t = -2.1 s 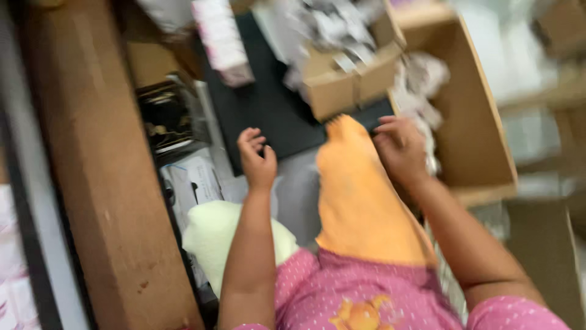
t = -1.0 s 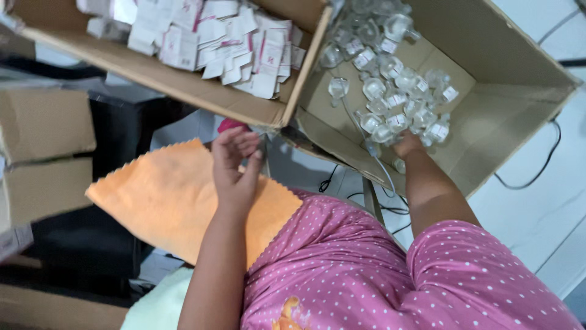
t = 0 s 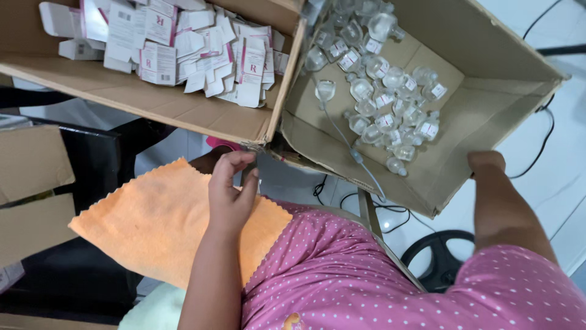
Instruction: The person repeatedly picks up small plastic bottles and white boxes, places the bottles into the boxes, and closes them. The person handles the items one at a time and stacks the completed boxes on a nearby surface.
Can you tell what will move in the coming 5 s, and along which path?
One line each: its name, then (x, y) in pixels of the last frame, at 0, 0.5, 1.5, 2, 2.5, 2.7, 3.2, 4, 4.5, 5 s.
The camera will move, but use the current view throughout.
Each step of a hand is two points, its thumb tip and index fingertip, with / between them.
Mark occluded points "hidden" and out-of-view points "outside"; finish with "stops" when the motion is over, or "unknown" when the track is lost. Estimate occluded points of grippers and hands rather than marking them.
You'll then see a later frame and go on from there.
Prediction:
small clear plastic bottle: hidden (425, 108) (329, 110) (15, 257) outside outside outside outside outside outside
white and pink medicine carton: hidden hidden hidden hidden (207, 66) (147, 67) outside outside outside outside
left hand: (255, 171)/(251, 158) (261, 165)/(259, 151) (244, 172)/(213, 145) (171, 202)/(142, 187) (164, 204)/(139, 191) (154, 219)/(117, 209) outside outside outside outside
right hand: (469, 157)/(483, 162) (407, 130)/(429, 108) (331, 126)/(360, 107) (163, 83)/(159, 65) (199, 65)/(200, 65) (182, 75)/(178, 74) outside outside/(16, 325) outside outside

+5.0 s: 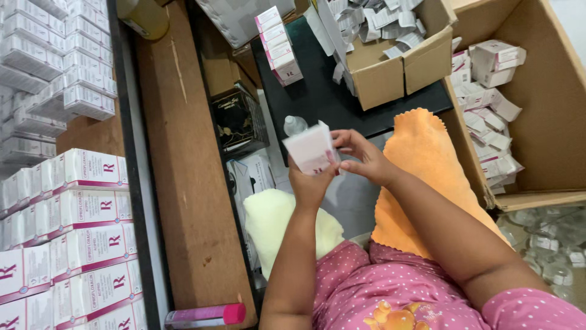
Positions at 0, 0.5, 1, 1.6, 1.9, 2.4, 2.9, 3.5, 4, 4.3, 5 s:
white and pink medicine carton: (311, 149) (332, 152) (320, 148) (324, 151) (322, 153) (332, 158) (338, 161) (344, 165) (353, 133) (334, 129) (336, 121)
left hand: (336, 163)/(302, 143) (333, 167)/(326, 155) (331, 161)/(329, 162) (333, 163)/(330, 170) (331, 165)/(327, 170) (338, 170)/(334, 173) (347, 171)/(317, 149) (317, 155)/(335, 149) (343, 154)/(324, 144) (352, 154)/(319, 138) (331, 149)/(307, 139)
right hand: (342, 166)/(336, 145) (344, 155)/(338, 148) (346, 163)/(354, 144) (345, 152)/(350, 144) (343, 156)/(347, 150) (340, 151)/(346, 146) (353, 134)/(341, 125) (361, 173)/(352, 142) (362, 116)/(370, 110) (321, 105)/(320, 96) (406, 30)/(408, 14)

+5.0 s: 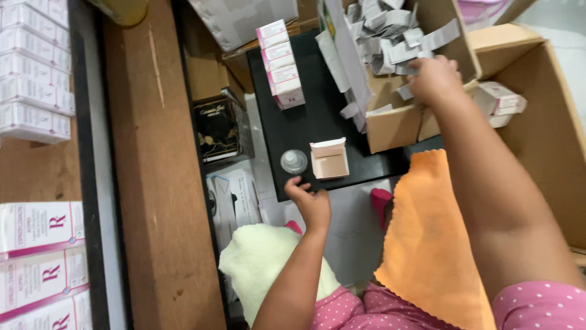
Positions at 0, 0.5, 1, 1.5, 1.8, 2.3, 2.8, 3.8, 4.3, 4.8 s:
small clear plastic bottle: (293, 161) (295, 159) (291, 195) (330, 260) (325, 245) (342, 238) (357, 237) (347, 242) (349, 237) (348, 242)
folded paper leaflet: hidden hidden (382, 137) (345, 231) (340, 231) (338, 234) (350, 230) (344, 239) (350, 236) (352, 240)
left hand: (323, 189)/(299, 176) (311, 165)/(281, 148) (312, 201)/(280, 180) (353, 267)/(322, 227) (349, 245)/(309, 218) (352, 240)/(323, 233) (362, 249)/(343, 247) (354, 246)/(335, 230) (349, 247)/(333, 228) (337, 225)/(315, 198)
right hand: (409, 78)/(412, 62) (438, 63)/(463, 27) (401, 159)/(421, 167) (358, 239)/(369, 235) (347, 246)/(350, 234) (341, 243)/(354, 215) (356, 234)/(365, 213) (345, 262)/(355, 218) (351, 249)/(358, 210) (350, 248)/(365, 215)

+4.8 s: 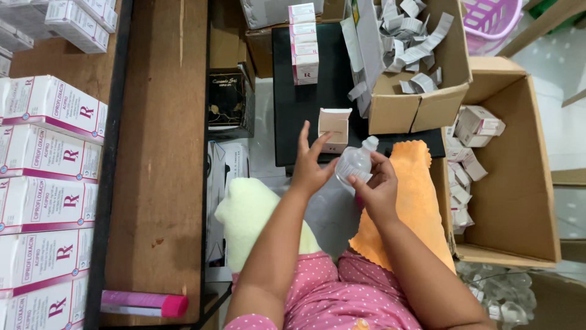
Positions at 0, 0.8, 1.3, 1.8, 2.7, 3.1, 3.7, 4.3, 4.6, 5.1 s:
small clear plastic bottle: (355, 163) (338, 126) (340, 126) (342, 129) (333, 142) hidden hidden hidden hidden hidden
white and pink medicine carton: (333, 130) (339, 132) (339, 133) (339, 135) (332, 142) (335, 141) (327, 144) (328, 141) (327, 138) (331, 136)
left hand: (342, 158)/(329, 129) (339, 172)/(324, 139) (337, 172)/(325, 138) (335, 173)/(325, 140) (329, 173)/(311, 142) (332, 171)/(325, 147) (325, 159)/(314, 143) (327, 161)/(316, 141) (329, 163)/(317, 142) (331, 161)/(317, 136)
right hand: (351, 176)/(368, 152) (332, 142)/(347, 115) (332, 141)/(358, 120) (333, 144)/(357, 125) (341, 148)/(359, 127) (346, 137)/(351, 117) (335, 144)/(339, 139) (339, 139)/(345, 135) stops

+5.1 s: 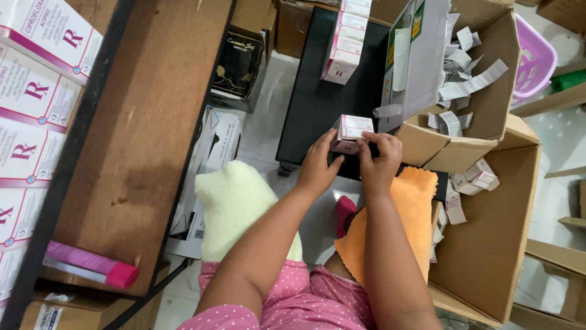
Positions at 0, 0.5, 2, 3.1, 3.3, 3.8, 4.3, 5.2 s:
white and pink medicine carton: (353, 134) (348, 133) (378, 113) stops
small clear plastic bottle: hidden hidden hidden hidden hidden outside (482, 324) (466, 250)
left hand: (342, 158)/(334, 129) (329, 159)/(329, 131) (338, 166)/(343, 159) (452, 329)/(462, 324) outside/(458, 326) (448, 325)/(457, 320) outside/(511, 313) (485, 264)/(470, 240)
right hand: (359, 141)/(364, 136) (339, 149)/(356, 139) (489, 279)/(492, 291) outside outside outside outside/(482, 324) (409, 218)/(406, 219)

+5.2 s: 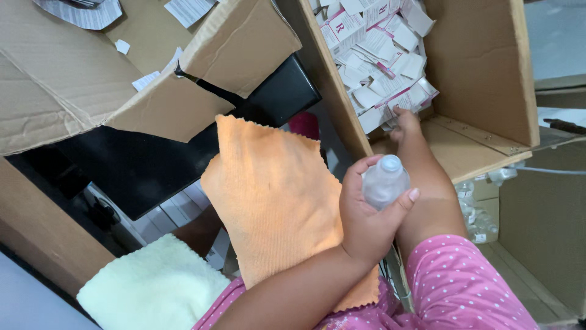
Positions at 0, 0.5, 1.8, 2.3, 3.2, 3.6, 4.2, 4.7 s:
small clear plastic bottle: (385, 182) (394, 195) (125, 212) (51, 299) hidden hidden hidden hidden
white and pink medicine carton: (403, 103) (413, 111) (37, 210) (89, 216) (50, 265) outside (90, 327) (89, 319)
left hand: (414, 193)/(384, 161) (423, 209)/(388, 173) (148, 204)/(94, 208) (101, 289)/outside (37, 299)/(48, 240) outside/(67, 292) outside/(118, 291) outside/(118, 292)
right hand: (393, 102)/(394, 102) (416, 117)/(416, 119) (71, 230)/(44, 189) (117, 236)/(91, 202) outside outside outside outside

